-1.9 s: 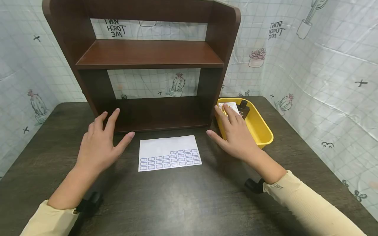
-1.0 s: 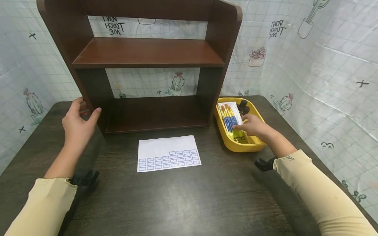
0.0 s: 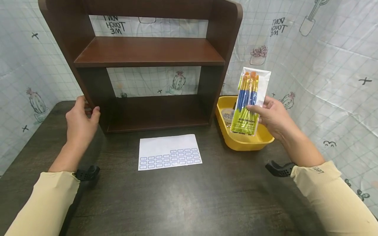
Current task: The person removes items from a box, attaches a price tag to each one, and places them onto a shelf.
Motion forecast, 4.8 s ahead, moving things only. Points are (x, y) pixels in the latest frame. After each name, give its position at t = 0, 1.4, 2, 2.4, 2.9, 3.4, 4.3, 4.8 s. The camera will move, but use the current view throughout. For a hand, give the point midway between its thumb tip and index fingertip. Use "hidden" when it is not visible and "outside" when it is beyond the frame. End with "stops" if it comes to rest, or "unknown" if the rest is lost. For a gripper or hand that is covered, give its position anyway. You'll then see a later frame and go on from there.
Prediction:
pack of paintbrushes: (250, 102) (191, 144) (185, 147) (183, 148) (181, 152) (182, 155) (183, 160) (183, 160)
white sheet of price labels: (169, 152) (169, 153) (168, 152) (162, 153) (139, 139) (143, 133) (160, 147) (158, 148)
small blue-bordered price sticker: (174, 151) hidden hidden hidden (145, 137) (147, 130) (165, 146) (166, 145)
small blue-bordered price sticker: (181, 151) hidden hidden hidden (151, 133) (153, 124) (172, 139) (171, 137)
left hand: (103, 103) (168, 144) (171, 145) (164, 143) (140, 133) (140, 129) (164, 148) (169, 148)
right hand: (252, 104) (197, 143) (192, 146) (190, 147) (188, 150) (192, 149) (191, 131) (182, 137)

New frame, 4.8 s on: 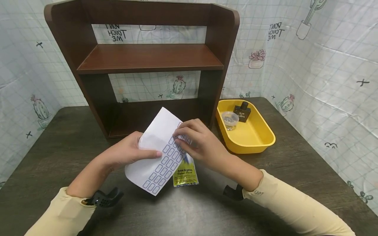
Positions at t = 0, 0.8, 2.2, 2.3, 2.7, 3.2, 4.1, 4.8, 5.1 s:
pack of paintbrushes: (185, 167) (185, 167) (185, 167) (185, 167) (185, 167) (181, 160) stops
white sheet of price labels: (159, 151) (158, 156) (130, 165) (129, 165) (126, 162) stops
small blue-bordered price sticker: (167, 149) (170, 149) (180, 146) (180, 146) (179, 147) (178, 148) stops
small blue-bordered price sticker: (171, 141) hidden (141, 155) hidden hidden hidden hidden hidden hidden
left hand: (169, 152) (172, 151) (136, 152) unknown
right hand: (182, 140) (179, 150) (189, 147) stops

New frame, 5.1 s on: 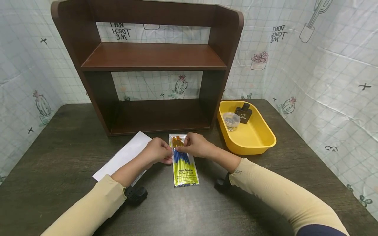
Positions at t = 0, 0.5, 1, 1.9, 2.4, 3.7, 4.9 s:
pack of paintbrushes: (184, 160) (184, 160) (177, 146) (170, 104) (175, 65) (164, 52) (167, 53)
small blue-bordered price sticker: (180, 149) (180, 148) (175, 135) (166, 93) (172, 53) (163, 44) (165, 46)
left hand: (179, 154) (179, 152) (173, 138) (138, 105) (106, 97) stops
right hand: (189, 148) (191, 147) (193, 158) (190, 140) (190, 100) (178, 65) (237, 106)

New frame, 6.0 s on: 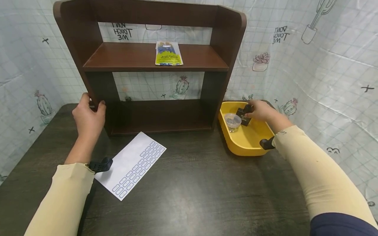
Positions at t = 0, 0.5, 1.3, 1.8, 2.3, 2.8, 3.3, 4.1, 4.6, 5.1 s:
white sheet of price labels: (131, 164) (131, 164) (131, 164) (131, 164) (131, 164) (131, 164) (132, 165) (147, 142) (158, 128) (161, 126)
black perfume bottle: (245, 115) (248, 107) (211, 121) (186, 148) (183, 152) stops
small blue-bordered price sticker: (143, 154) (143, 154) (143, 154) (143, 154) (143, 154) (143, 154) (144, 155) (158, 135) (169, 124) (173, 122)
left hand: (107, 99) (107, 99) (107, 100) (107, 99) (107, 100) (112, 121) (137, 151) (154, 130) (168, 122) (173, 124)
right hand: (252, 109) (256, 104) (221, 119) (194, 146) (191, 150) (190, 150) (190, 150) (191, 123) (189, 116) (190, 114)

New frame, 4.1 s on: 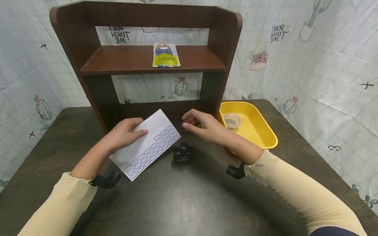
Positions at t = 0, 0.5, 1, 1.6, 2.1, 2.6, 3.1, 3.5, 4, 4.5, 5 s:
white sheet of price labels: (146, 144) (157, 130) (160, 128) (159, 130) (158, 130) (158, 129) (153, 136) (137, 156) (134, 173) (136, 177) (136, 177)
small blue-bordered price sticker: (157, 137) (168, 126) (172, 124) (172, 124) (172, 123) (172, 123) (171, 126) (183, 129) (189, 137) (189, 143) (188, 152)
left hand: (153, 132) (167, 124) (172, 125) (174, 125) (173, 124) (174, 122) (168, 122) (156, 141) (145, 158) (168, 149) (187, 154)
right hand: (190, 124) (187, 117) (189, 115) (182, 123) (181, 124) (182, 123) (184, 126) (195, 129) (201, 138) (200, 145) (199, 155)

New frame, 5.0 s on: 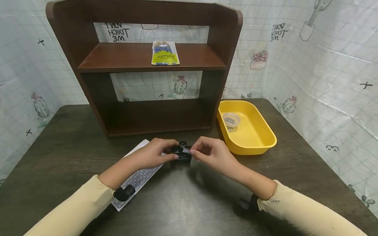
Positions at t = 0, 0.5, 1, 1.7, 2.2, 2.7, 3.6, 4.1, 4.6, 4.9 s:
black perfume bottle: (182, 153) (182, 153) (181, 152) (182, 152) (182, 152) (182, 152) (182, 153) (182, 152) (176, 148) (162, 134)
small blue-bordered price sticker: (187, 151) (182, 159) (182, 159) (183, 159) (182, 159) (182, 157) (182, 157) (182, 158) (176, 152) (162, 135)
left hand: (186, 153) (186, 154) (188, 156) (188, 156) (187, 156) (186, 156) (105, 98) (101, 95) stops
right hand: (197, 154) (193, 162) (193, 162) (195, 161) (193, 154) (192, 154) (194, 155) (194, 155) (188, 147) (175, 132)

